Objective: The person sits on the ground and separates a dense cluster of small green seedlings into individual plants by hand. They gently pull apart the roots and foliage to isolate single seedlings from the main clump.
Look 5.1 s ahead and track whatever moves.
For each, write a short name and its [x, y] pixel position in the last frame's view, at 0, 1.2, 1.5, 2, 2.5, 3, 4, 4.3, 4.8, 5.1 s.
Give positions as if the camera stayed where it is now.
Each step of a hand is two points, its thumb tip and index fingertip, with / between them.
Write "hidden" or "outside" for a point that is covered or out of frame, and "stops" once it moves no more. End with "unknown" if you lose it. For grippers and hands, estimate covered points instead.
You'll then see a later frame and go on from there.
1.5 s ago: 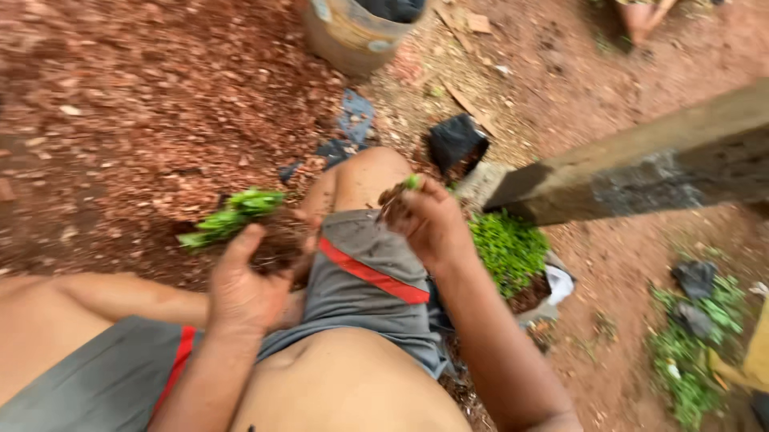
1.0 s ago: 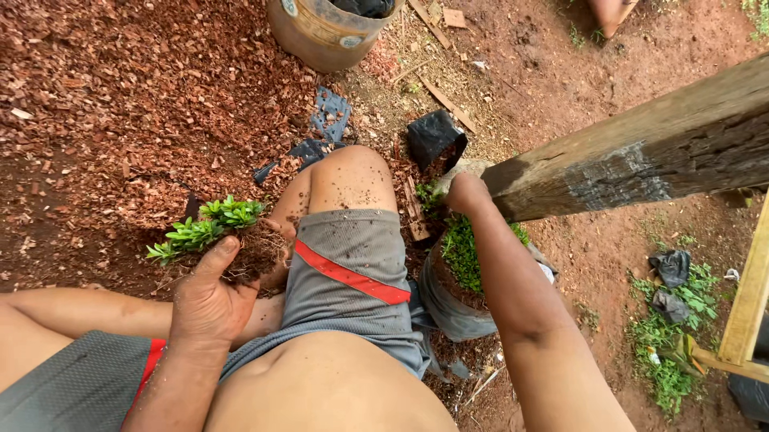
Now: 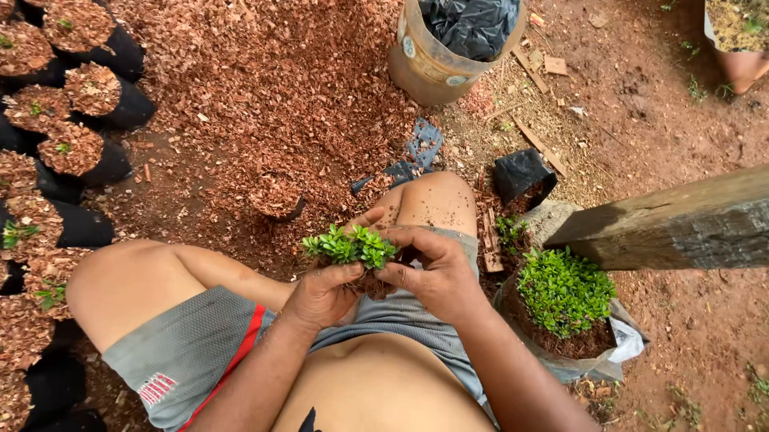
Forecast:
clump of green seedlings with roots: [354, 253] [356, 241] [348, 237] [346, 237] [324, 231] [336, 232] [363, 235] stops
small green seedling: hidden [392, 244] [395, 240] [396, 244] [477, 222] hidden hidden hidden hidden hidden
left hand: [362, 269]/[377, 210] [378, 254]/[374, 230] [377, 248]/[374, 233] [372, 242]/[373, 232] [345, 234]/[357, 221] [344, 237]/[350, 233] [375, 250]/[364, 211] [379, 253]/[368, 217] [380, 254]/[369, 221] [387, 253]/[373, 226]
right hand: [378, 262]/[380, 237] [381, 251]/[392, 243] [383, 250]/[393, 240] [388, 247]/[394, 242] [462, 232]/[472, 225] [540, 248]/[546, 239] [381, 245]/[392, 223] [381, 248]/[393, 232] [381, 248]/[393, 236] [379, 250]/[392, 243]

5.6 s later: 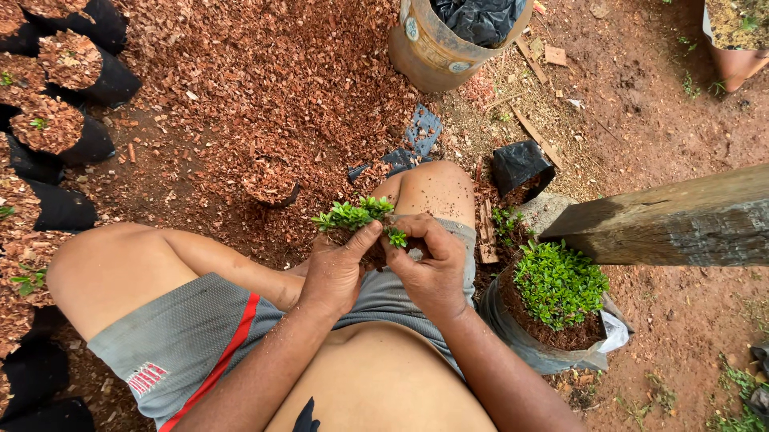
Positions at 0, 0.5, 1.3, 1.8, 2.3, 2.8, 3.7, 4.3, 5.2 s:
clump of green seedlings with roots: [353, 221] [326, 212] [349, 222] [369, 239] [375, 242] [368, 238] [365, 235] [366, 237] [360, 231]
small green seedling: [396, 239] [506, 202] hidden hidden hidden hidden hidden hidden hidden
left hand: [390, 220]/[370, 202] [354, 211]/[339, 197] [376, 230]/[378, 211] [387, 264]/[381, 204] [404, 281]/[395, 233] [399, 263]/[389, 229] [396, 249]/[388, 225] [402, 246]/[394, 225] [390, 237]/[390, 219]
right hand: [384, 237]/[397, 235] [499, 216]/[500, 208] [543, 193]/[548, 193] [387, 256]/[394, 227] [394, 254]/[402, 245] [389, 249]/[399, 242] [388, 247]/[397, 242] [390, 249]/[399, 244] [392, 242]/[398, 237]

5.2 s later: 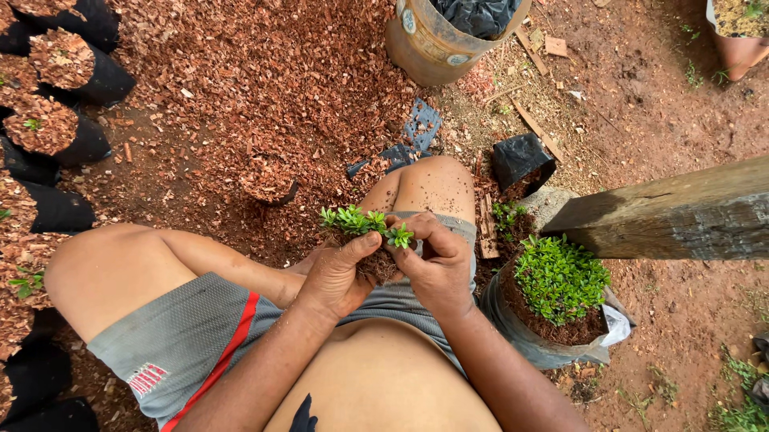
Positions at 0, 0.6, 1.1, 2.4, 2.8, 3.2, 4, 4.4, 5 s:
clump of green seedlings with roots: [357, 229] [358, 233] [335, 227] [342, 228] [346, 241] [348, 246] [345, 244] [333, 241] [290, 228]
small green seedling: [400, 236] [406, 237] [455, 218] hidden hidden hidden hidden hidden hidden
small green seedling: hidden hidden hidden hidden hidden [372, 256] [379, 258] [408, 249] [526, 207]
left hand: [387, 235]/[387, 217] [381, 239]/[385, 217] [354, 225]/[370, 215] [361, 242]/[369, 220] [361, 268]/[359, 195] [365, 264]/[367, 209] [366, 259]/[365, 239] [349, 245]/[347, 235] [311, 237]/[312, 229]
right hand: [389, 240]/[394, 235] [389, 240]/[397, 233] [442, 228]/[452, 220] [498, 198]/[494, 189] [363, 274]/[365, 241] [354, 278]/[363, 251] [366, 277]/[376, 258] [392, 261]/[404, 247] [528, 220]/[525, 218]

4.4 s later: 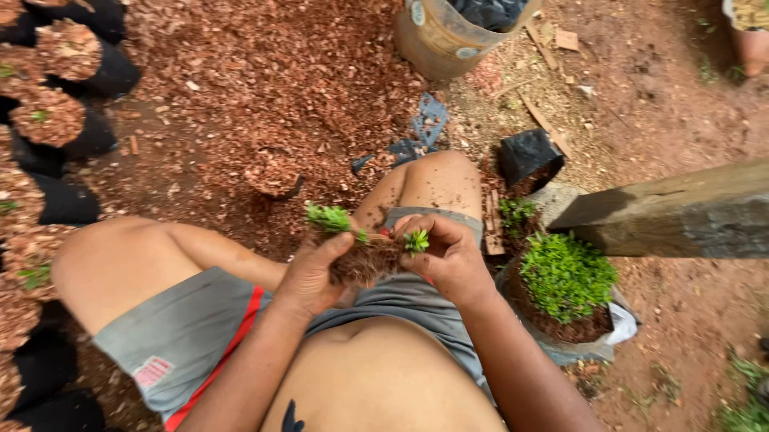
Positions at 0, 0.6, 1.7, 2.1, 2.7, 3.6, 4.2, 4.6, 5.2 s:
clump of green seedlings with roots: [339, 233] [296, 220] [328, 226] [335, 226] [347, 225] [342, 226] [314, 222] [317, 223] [354, 226]
small green seedling: [415, 242] [535, 201] hidden hidden hidden hidden hidden hidden hidden
small green seedling: hidden hidden hidden hidden hidden [379, 241] [531, 201] hidden hidden
left hand: [355, 238]/[353, 227] [316, 229]/[317, 221] [327, 230]/[350, 202] [333, 230]/[356, 206] [362, 247]/[362, 221] [367, 236]/[364, 224] [330, 220]/[333, 212] [333, 224]/[335, 217] [341, 242]/[348, 212]
right hand: [399, 255]/[410, 240] [536, 216]/[534, 213] [363, 246]/[380, 196] [351, 249]/[358, 217] [361, 257]/[371, 217] [371, 251]/[372, 235] [529, 216]/[533, 200] [535, 226]/[549, 221] [366, 260]/[382, 226]

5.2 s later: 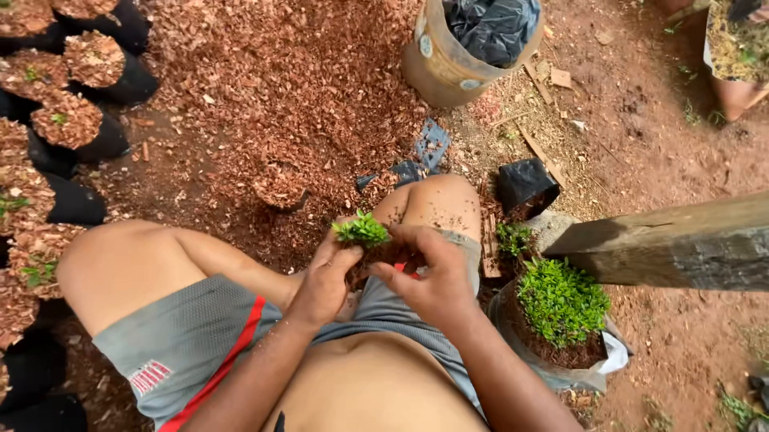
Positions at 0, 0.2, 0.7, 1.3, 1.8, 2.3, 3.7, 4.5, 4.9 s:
clump of green seedlings with roots: [363, 236] [369, 237] [376, 238] [364, 232] [326, 221] [332, 225] [372, 238] [347, 221] [373, 213]
small green seedling: hidden hidden hidden [402, 242] [524, 211] hidden hidden hidden hidden
small green seedling: hidden hidden hidden hidden hidden hidden hidden [403, 233] [425, 229]
left hand: [349, 250]/[358, 222] [363, 248]/[370, 220] [378, 251]/[383, 224] [375, 242]/[388, 223] [333, 226]/[345, 215] [334, 237]/[347, 220] [366, 246]/[375, 219] [353, 224]/[364, 209] [365, 230]/[367, 212]
right hand: [375, 268]/[392, 236] [372, 256]/[385, 235] [383, 251]/[391, 241] [388, 249]/[399, 244] [511, 228]/[511, 219] [552, 247]/[549, 251] [374, 246]/[385, 237] [387, 246]/[399, 228] [410, 241]/[420, 224]

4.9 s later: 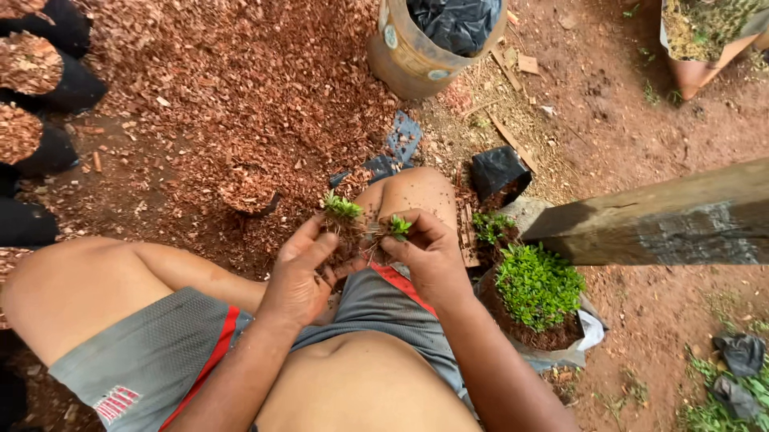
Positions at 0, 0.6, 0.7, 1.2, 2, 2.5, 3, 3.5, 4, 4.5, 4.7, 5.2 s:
clump of green seedlings with roots: [342, 215] [268, 216] [271, 215] [291, 225] [334, 227] [335, 233] [305, 223] [289, 232] [293, 234] [330, 235] [341, 243] [359, 248]
small green seedling: [398, 227] [491, 207] [506, 207] hidden hidden hidden hidden hidden hidden hidden hidden hidden
small green seedling: hidden hidden hidden hidden hidden [349, 232] [361, 235] [523, 196] hidden hidden hidden hidden
left hand: [335, 233]/[337, 214] [279, 223]/[275, 212] [277, 224]/[280, 212] [295, 239]/[299, 217] [335, 237]/[340, 206] [341, 248]/[337, 232] [319, 227]/[319, 217] [296, 246]/[306, 220] [286, 251]/[309, 220] [336, 247]/[330, 228] [346, 251]/[338, 235] [356, 256]/[354, 245]
right hand: [383, 241]/[392, 223] [483, 225]/[480, 215] [503, 216]/[504, 209] [528, 222]/[528, 196] [338, 245]/[345, 225] [345, 247]/[350, 237] [351, 250]/[363, 239] [515, 205]/[521, 205] [527, 238]/[530, 235] [365, 264]/[370, 243] [351, 266]/[360, 242] [355, 264]/[363, 240]

